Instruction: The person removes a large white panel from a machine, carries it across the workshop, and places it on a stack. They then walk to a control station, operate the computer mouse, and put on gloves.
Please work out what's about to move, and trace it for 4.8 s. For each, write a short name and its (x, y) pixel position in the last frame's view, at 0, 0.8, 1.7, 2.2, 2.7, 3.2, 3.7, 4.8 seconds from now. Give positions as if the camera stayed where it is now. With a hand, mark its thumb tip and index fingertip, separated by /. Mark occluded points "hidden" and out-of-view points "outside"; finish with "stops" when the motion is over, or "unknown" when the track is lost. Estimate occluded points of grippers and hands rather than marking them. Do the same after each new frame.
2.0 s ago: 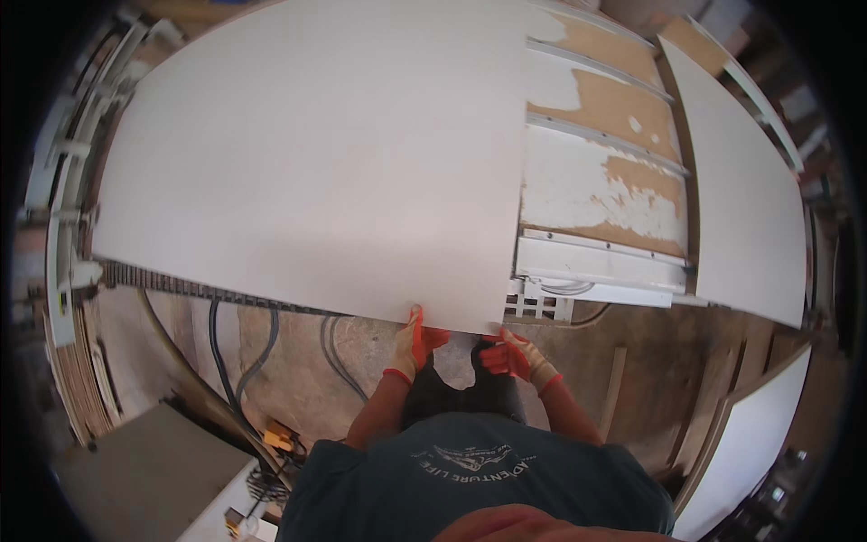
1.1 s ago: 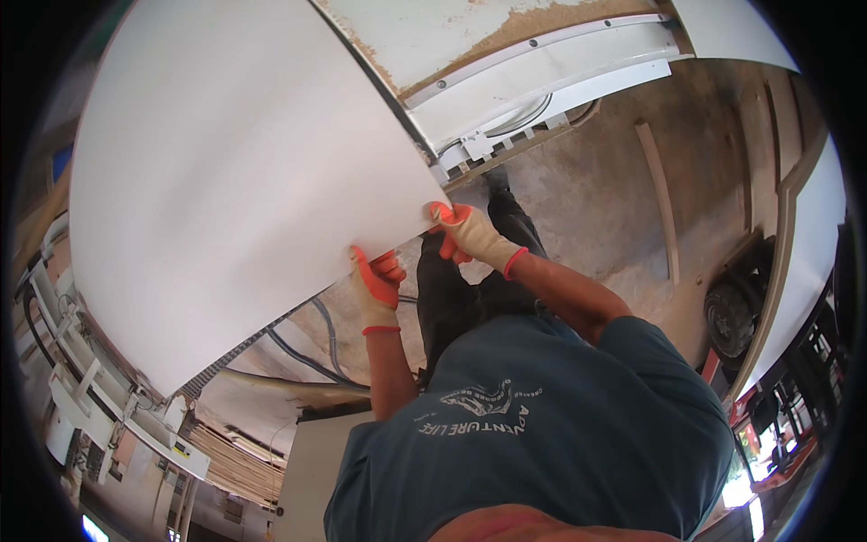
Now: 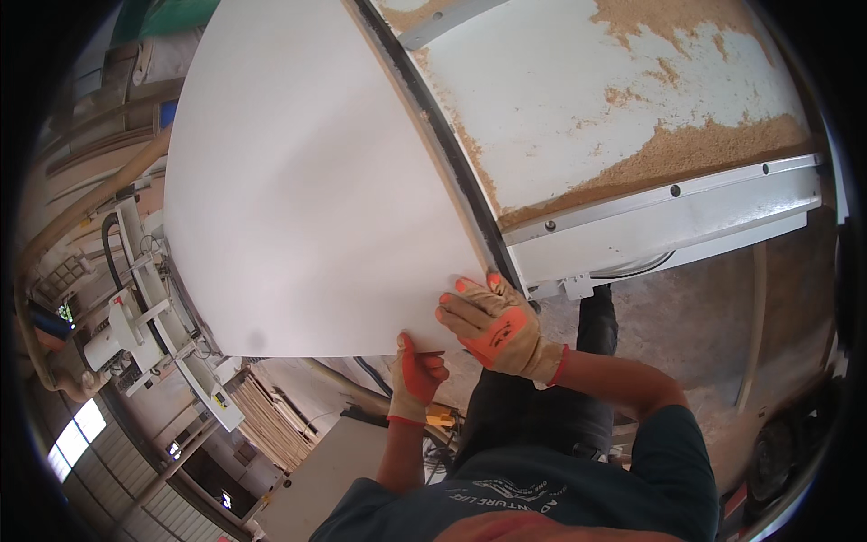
large white panel: (298, 196) (288, 184) (331, 76) (331, 76) (331, 76) (331, 76) (226, 268) (205, 304)
left hand: (399, 335)/(426, 337) (394, 314)/(417, 324) (483, 376)/(491, 365) (388, 448)/(392, 445) (417, 450)/(424, 452) (315, 413)/(321, 416) (234, 358)/(241, 355) (230, 342)/(235, 343)
right hand: (464, 332)/(447, 315) (462, 295)/(442, 284) (500, 231)/(474, 224) (329, 314)/(320, 297) (269, 384)/(277, 379) (244, 329)/(252, 329) (250, 333)/(257, 332) (254, 336)/(258, 339)

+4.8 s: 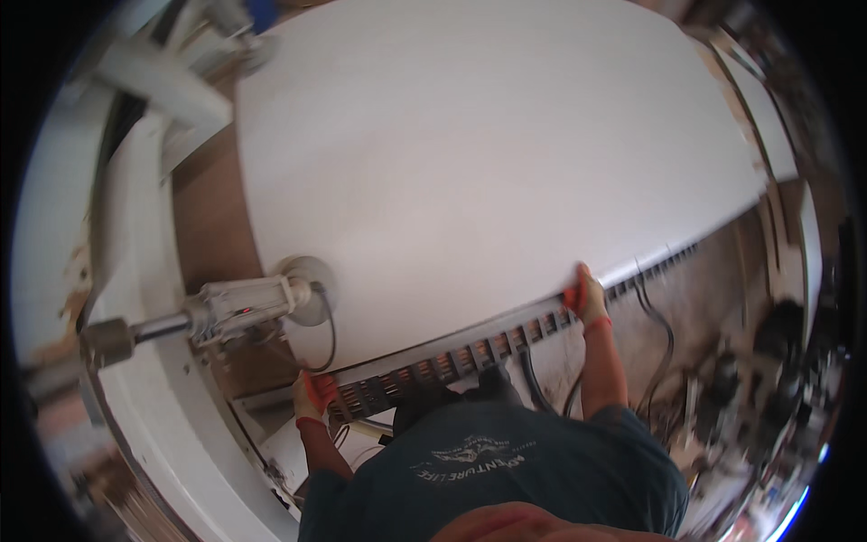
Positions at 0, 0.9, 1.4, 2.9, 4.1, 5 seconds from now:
large white panel: (474, 156) (494, 185) (502, 170) (693, 150) (655, 124) (679, 143)
left hand: (303, 365)/(318, 369) (292, 358)/(306, 365) (292, 347)/(311, 369) (701, 235)/(695, 241) (729, 186)/(735, 199) (745, 185)/(744, 192)
right hand: (582, 263)/(574, 274) (569, 255)/(556, 273) (568, 256)/(555, 278) (667, 407)/(662, 408) (745, 183)/(741, 192) (749, 178)/(750, 188)

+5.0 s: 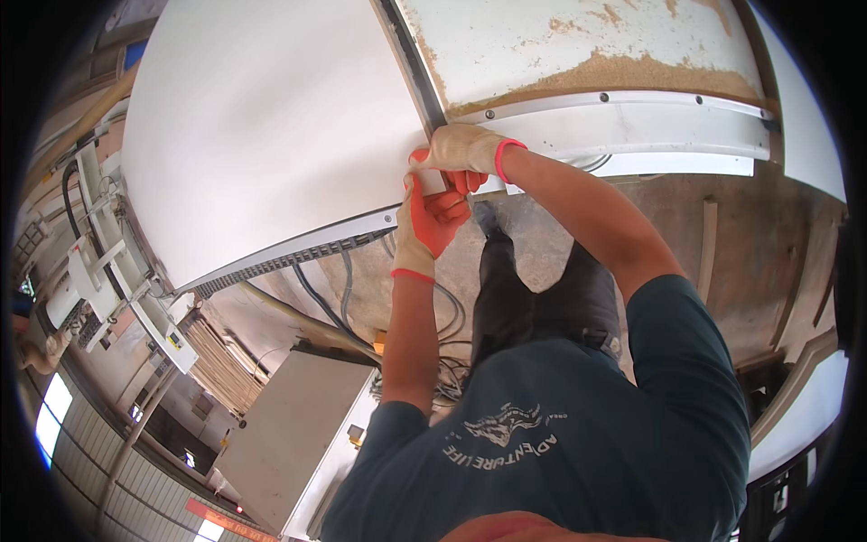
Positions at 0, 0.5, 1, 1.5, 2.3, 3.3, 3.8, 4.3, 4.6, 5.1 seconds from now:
large white panel: (257, 135) (270, 143) (265, 135) (251, 124) (260, 106) (260, 43) stops
left hand: (407, 175)/(444, 182) (413, 184)/(442, 184) (411, 190)/(429, 198) (413, 197)/(425, 202) (422, 181)/(437, 195) (323, 332)/(332, 328) (329, 359)/(332, 355) (244, 328)/(248, 328) (228, 310)/(232, 308) (225, 298)/(228, 304)
right hand: (417, 157)/(456, 178) (422, 186)/(447, 181) (430, 178)/(445, 192) (424, 173)/(442, 190) (365, 170)/(373, 178) (349, 136)/(373, 123) (197, 276)/(207, 273) (197, 251)/(203, 254) (201, 256)/(206, 258) (257, 308)/(263, 312)

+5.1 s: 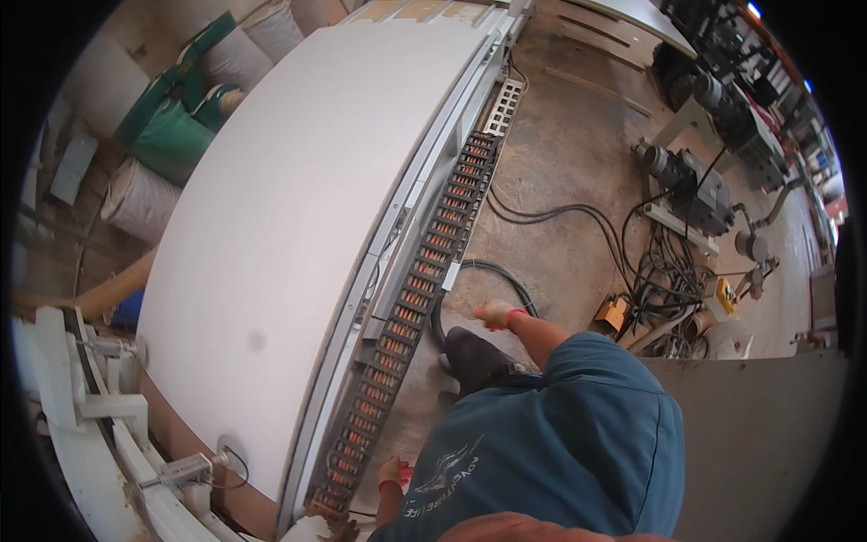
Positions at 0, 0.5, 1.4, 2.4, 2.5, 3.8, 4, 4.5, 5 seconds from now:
left hand: (397, 452)/(407, 461) (461, 299)/(468, 313) (503, 153)/(503, 159) outside outside (744, 117)/(742, 116) (757, 137)/(755, 137) (747, 145)/(745, 143) (781, 174)/(778, 173)
right hand: (475, 314)/(485, 325) (568, 282)/(569, 292) (608, 155)/(605, 165) (686, 85)/(686, 91) (688, 88)/(689, 94) (735, 163)/(733, 163) (728, 168)/(726, 167) (786, 209)/(785, 211) (783, 208)/(783, 207)

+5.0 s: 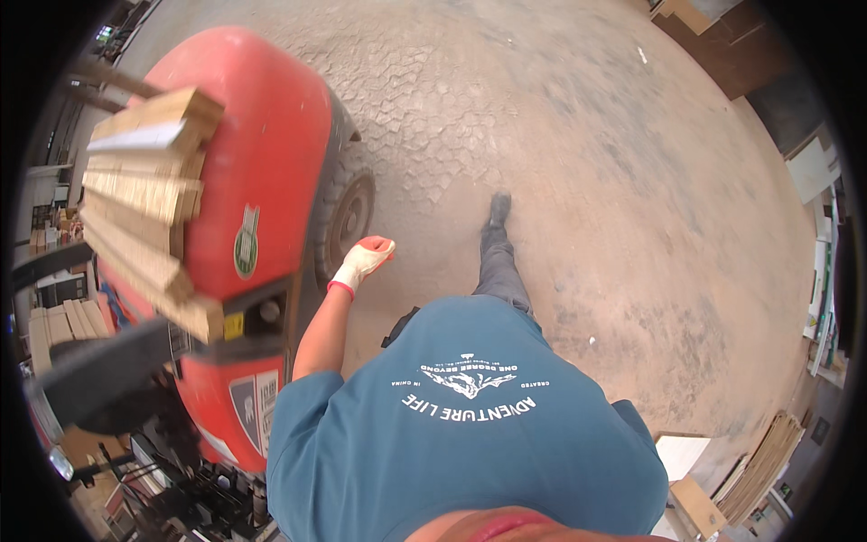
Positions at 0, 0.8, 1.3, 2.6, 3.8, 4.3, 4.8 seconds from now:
left hand: (391, 246)/(388, 254) (363, 82)/(366, 90) (295, 30)/(298, 32) (205, 79)/(207, 76) (144, 255)/(148, 253) (130, 381)/(131, 379) (148, 390)/(150, 389)
right hand: (549, 358)/(548, 366) (492, 5)/(500, 11) outside (156, 83)/(160, 78) (108, 291)/(109, 286) (116, 307)/(117, 303) (125, 404)/(126, 401)

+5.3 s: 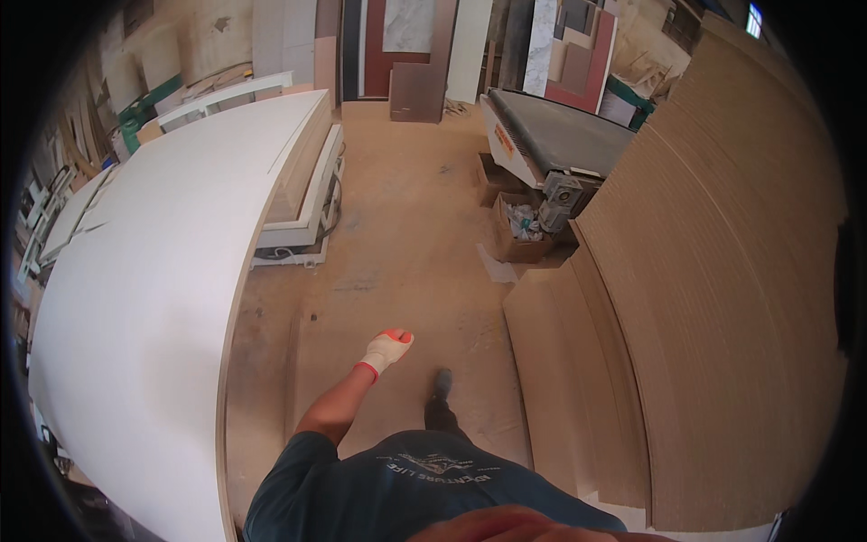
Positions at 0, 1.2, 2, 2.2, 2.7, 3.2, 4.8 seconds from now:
large white panel: (210, 156) (210, 156) (248, 161) (244, 156) (264, 163) (267, 161) (331, 153)
left hand: (406, 340)/(400, 347) (255, 225)/(260, 229) (246, 213)/(250, 222) (248, 206)/(250, 217) (348, 195)/(345, 200) (368, 115)/(368, 125) (419, 82)/(417, 87)
right hand: (503, 479)/(506, 489) (427, 164)/(428, 171) (316, 106)/(321, 103) (317, 100)/(322, 98) (348, 103)/(352, 106) (340, 100)/(340, 108) (327, 93)/(329, 100)

